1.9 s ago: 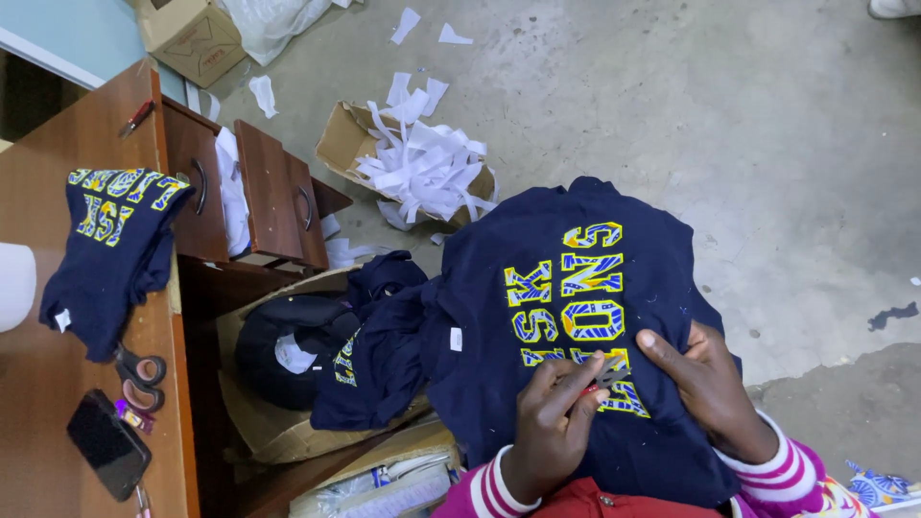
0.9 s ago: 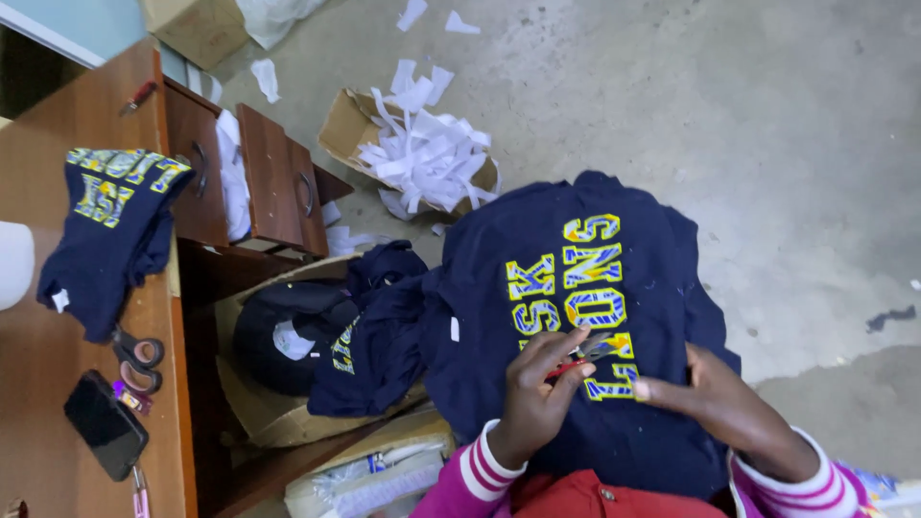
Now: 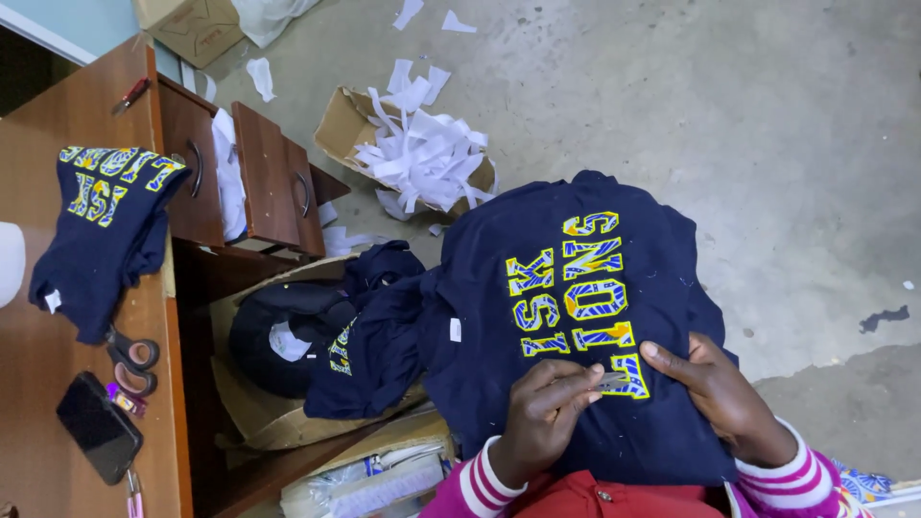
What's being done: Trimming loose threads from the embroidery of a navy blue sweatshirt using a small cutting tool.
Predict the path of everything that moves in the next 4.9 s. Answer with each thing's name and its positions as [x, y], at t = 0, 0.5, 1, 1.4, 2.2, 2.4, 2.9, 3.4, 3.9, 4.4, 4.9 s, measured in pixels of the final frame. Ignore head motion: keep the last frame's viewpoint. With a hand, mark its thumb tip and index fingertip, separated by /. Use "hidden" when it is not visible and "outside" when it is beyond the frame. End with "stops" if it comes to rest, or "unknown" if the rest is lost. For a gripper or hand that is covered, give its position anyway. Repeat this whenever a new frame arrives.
red-handled thread snips: [604, 381] [599, 370] [597, 382] [607, 430] [538, 347] [542, 347] [542, 346] [542, 345] [529, 320] [545, 335] [545, 341]
left hand: [596, 389]/[601, 373] [589, 378]/[594, 360] [597, 387]/[600, 361] [615, 448]/[624, 402] [536, 356]/[524, 336] [539, 358]/[530, 337] [540, 357]/[531, 336] [538, 355]/[535, 334] [528, 338]/[513, 315] [544, 351]/[533, 329] [543, 353]/[535, 333]
right hand: [641, 345]/[636, 366] [643, 349]/[624, 338] [634, 406]/[608, 348] [638, 365]/[622, 343] [619, 349]/[604, 322] [622, 352]/[606, 318] [627, 357]/[610, 333] [632, 365]/[617, 341] [633, 375]/[609, 337] [631, 378]/[612, 348] [639, 401]/[630, 381]

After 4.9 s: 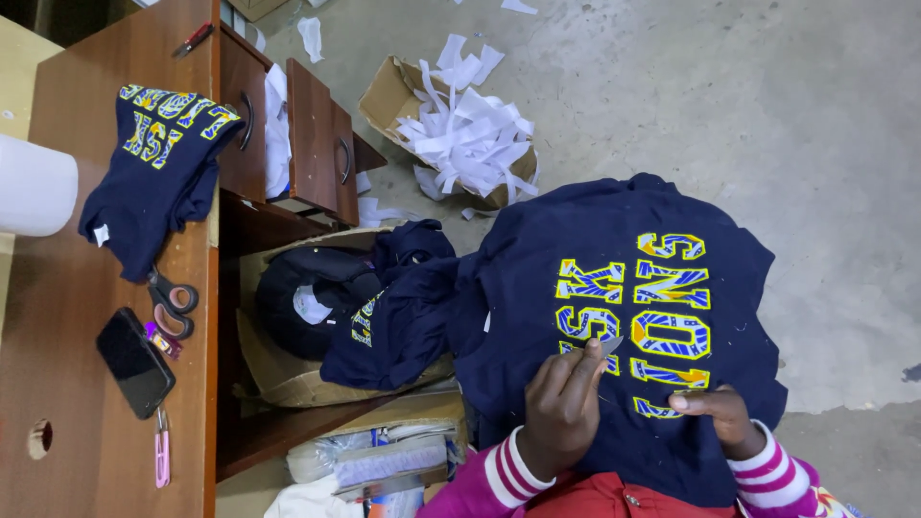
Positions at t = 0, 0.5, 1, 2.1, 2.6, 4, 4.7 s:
red-handled thread snips: [604, 350] [596, 347] [597, 348] [571, 359] [580, 376] [577, 375] [500, 273]
left hand: [600, 361]/[597, 340] [591, 360]/[583, 339] [588, 359]/[587, 339] [566, 374]/[560, 335] [573, 382]/[571, 364] [566, 380]/[566, 361] [506, 282]/[492, 248]
right hand: [677, 421]/[671, 399] [667, 399]/[639, 348] [682, 407]/[661, 374] [694, 352]/[656, 323] [730, 378]/[706, 353] [727, 428]/[719, 411] [678, 413]/[727, 436]

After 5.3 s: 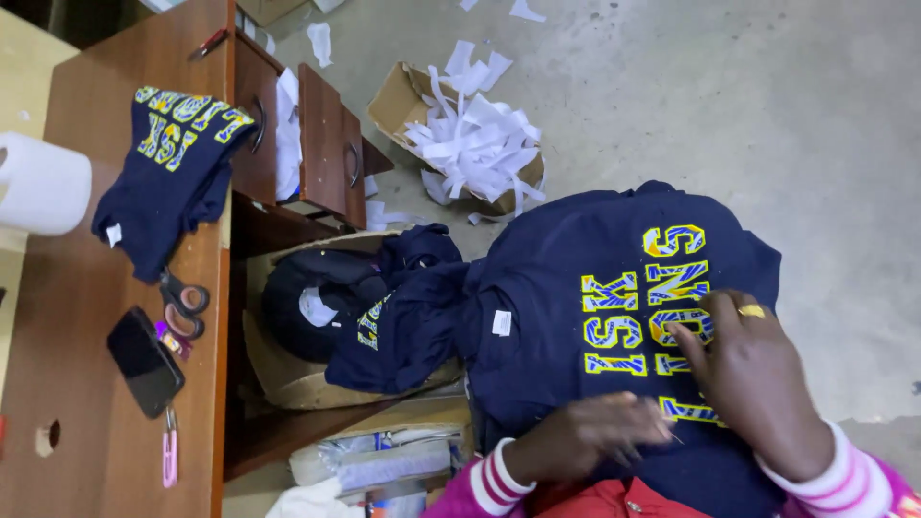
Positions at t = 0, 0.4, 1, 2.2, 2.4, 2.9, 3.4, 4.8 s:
red-handled thread snips: [665, 430] [518, 349] hidden [657, 296] [656, 298] [655, 293] [654, 286] [678, 318]
left hand: [615, 429]/[650, 424] [521, 344]/[529, 320] [583, 200]/[567, 176] [642, 308]/[659, 285] [639, 305]/[655, 289] [637, 300]/[654, 287] [631, 292]/[653, 283] [674, 332]/[672, 304]
right hand: [672, 334]/[702, 310] [697, 308]/[715, 325] [703, 278]/[699, 288] [669, 246]/[646, 260] [669, 245]/[647, 260] [668, 246]/[648, 263] [671, 244]/[651, 263] [680, 287]/[685, 249]

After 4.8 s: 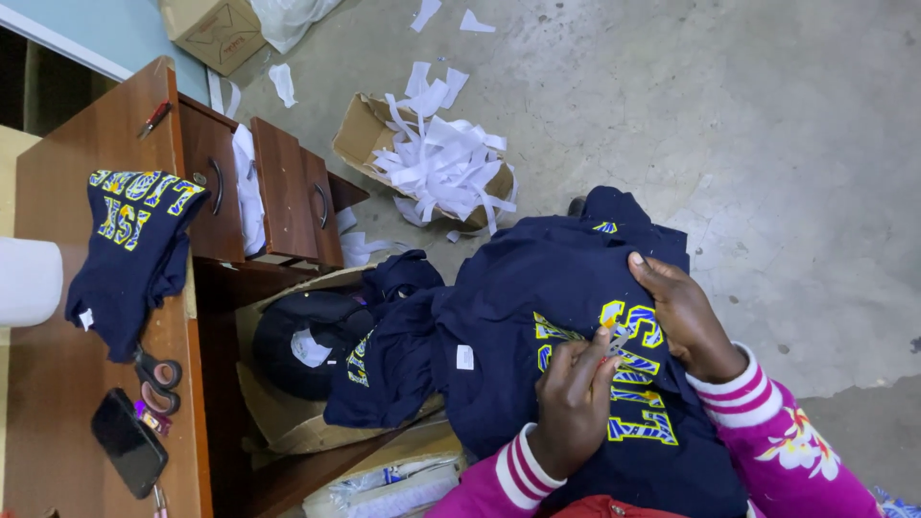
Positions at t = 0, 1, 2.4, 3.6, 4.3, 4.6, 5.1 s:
navy ISK LIONS sweatshirt: [587, 353] [587, 352] [589, 351] [590, 350] [603, 329] [617, 354] [603, 330]
red-handled thread snips: [614, 341] [601, 338] [601, 335] [642, 465] [626, 458] [631, 476] hidden
left hand: [614, 356]/[606, 329] [605, 358]/[593, 332] [605, 354]/[596, 328] [635, 456]/[678, 479] [642, 464]/[665, 485] [637, 452]/[662, 475] [620, 479]/[668, 500]
right hand: [635, 293]/[632, 256] [636, 296]/[635, 256] [637, 256]/[620, 266] [604, 290]/[596, 277] [723, 216]/[744, 198] [628, 317]/[606, 283] [599, 398]/[567, 367]

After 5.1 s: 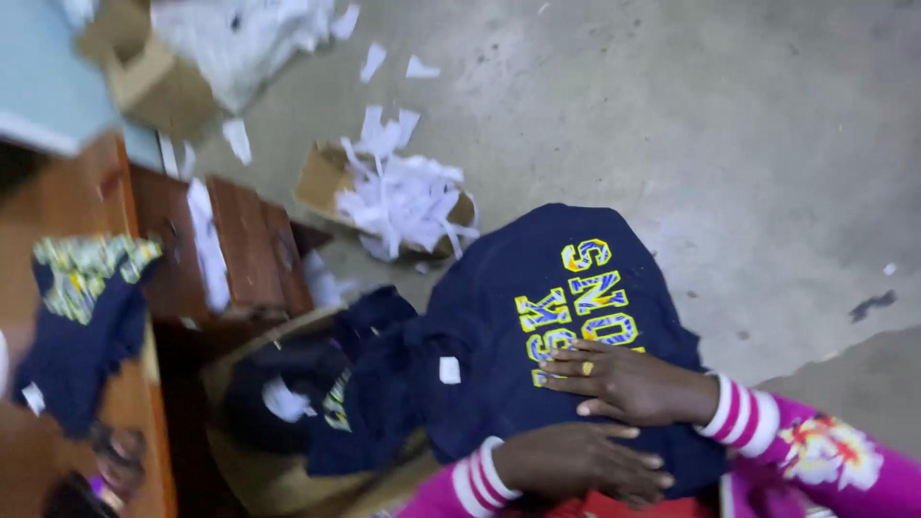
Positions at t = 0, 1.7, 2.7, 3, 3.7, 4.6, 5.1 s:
navy ISK LIONS sweatshirt: [568, 345] [584, 338] [557, 376] [551, 371] stops
red-handled thread snips: hidden hidden [536, 377] [556, 357] [555, 351] [571, 361] [551, 364]
left hand: [614, 490]/[661, 500] [512, 243]/[502, 222] [556, 380]/[528, 331] [554, 375]/[552, 348] [547, 368]/[550, 344] [561, 372]/[564, 359] [549, 369]/[544, 348]
right hand: [576, 411]/[541, 387] [635, 457]/[633, 435] [605, 348]/[581, 316] [599, 339]/[579, 308] stops

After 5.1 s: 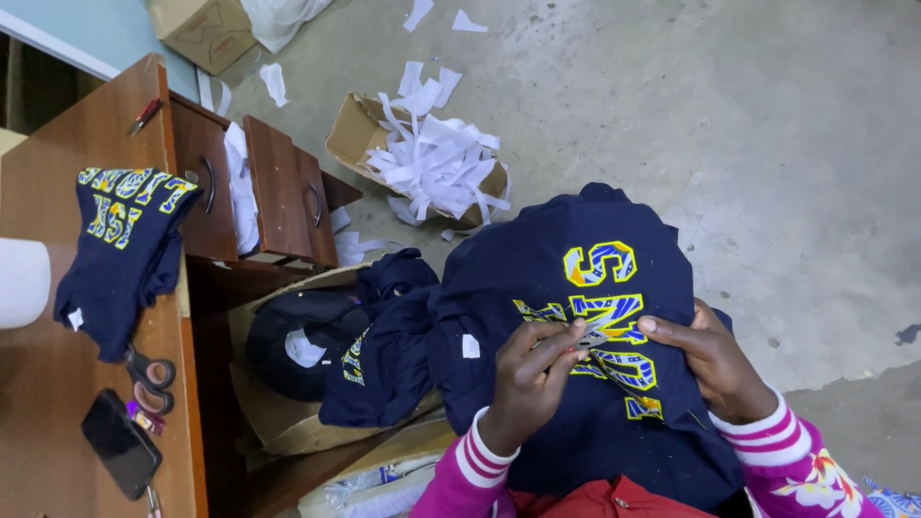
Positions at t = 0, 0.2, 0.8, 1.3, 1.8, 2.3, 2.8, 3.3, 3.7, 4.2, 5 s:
navy ISK LIONS sweatshirt: [578, 342] [576, 342] [578, 342] [577, 342] [579, 338] [601, 325] [597, 316] [605, 336] [599, 338] [601, 337] [590, 333]
red-handled thread snips: [584, 340] [572, 347] [613, 421] [607, 366] [599, 343] [620, 463] [629, 431] [639, 399] [643, 400] [641, 399] [579, 332]
left hand: [580, 345]/[581, 323] [600, 353]/[586, 314] [638, 417]/[633, 425] [586, 328]/[599, 320] [583, 321]/[598, 319] [632, 471]/[666, 493] [637, 466]/[666, 483] [636, 413]/[639, 370] [627, 409]/[640, 387] [632, 413]/[644, 389] [571, 340]/[579, 320]
right hand: [638, 322]/[621, 283] [633, 325]/[618, 289] [638, 322]/[620, 288] [628, 329]/[613, 292] [634, 314]/[618, 281] [659, 316]/[631, 297] [667, 285]/[638, 288] [674, 363]/[649, 335] [671, 363]/[641, 338] [673, 364]/[641, 337] [657, 307]/[625, 292]

